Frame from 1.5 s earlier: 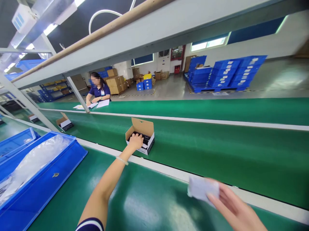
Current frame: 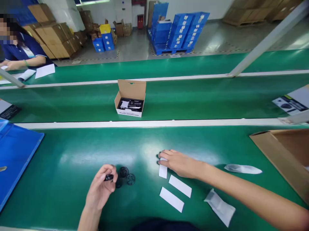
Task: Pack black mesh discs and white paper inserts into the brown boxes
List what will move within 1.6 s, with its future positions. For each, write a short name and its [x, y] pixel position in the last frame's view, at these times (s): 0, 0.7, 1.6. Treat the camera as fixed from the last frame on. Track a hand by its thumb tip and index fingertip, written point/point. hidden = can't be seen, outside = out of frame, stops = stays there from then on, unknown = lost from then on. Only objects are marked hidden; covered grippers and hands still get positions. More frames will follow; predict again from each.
black mesh disc: [109, 177] [162, 193] hidden
white paper insert: [163, 168] [165, 184] [158, 196]
small white wrapped pouch: [220, 207] [223, 206] [182, 183]
left hand: [107, 174]/[111, 170] [169, 183]/[167, 179] [165, 199]/[166, 197]
right hand: [169, 163]/[162, 165] [214, 201]/[210, 187] [187, 186]/[180, 169]

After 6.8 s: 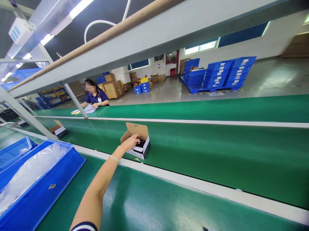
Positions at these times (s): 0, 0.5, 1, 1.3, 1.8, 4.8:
white paper insert: [138, 149] [146, 151] [156, 153] [163, 155] [178, 159] hidden
small white wrapped pouch: hidden [180, 162] [145, 145] [151, 148] [165, 152] hidden
left hand: [135, 142]/[140, 145] [143, 150]/[143, 144] [141, 174]/[144, 166] outside outside outside/[118, 224]

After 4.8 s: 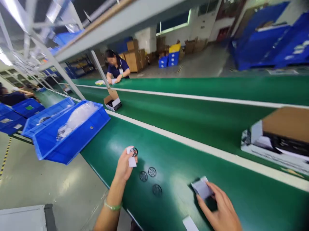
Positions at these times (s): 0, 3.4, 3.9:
white paper insert: [131, 158] [142, 115] hidden
small white wrapped pouch: [202, 188] [172, 131] [148, 113]
left hand: [136, 153]/[134, 150] [146, 124]/[146, 116] [134, 143]/[136, 138]
right hand: [201, 199]/[206, 186] [173, 126]/[171, 126] [150, 111]/[150, 110]

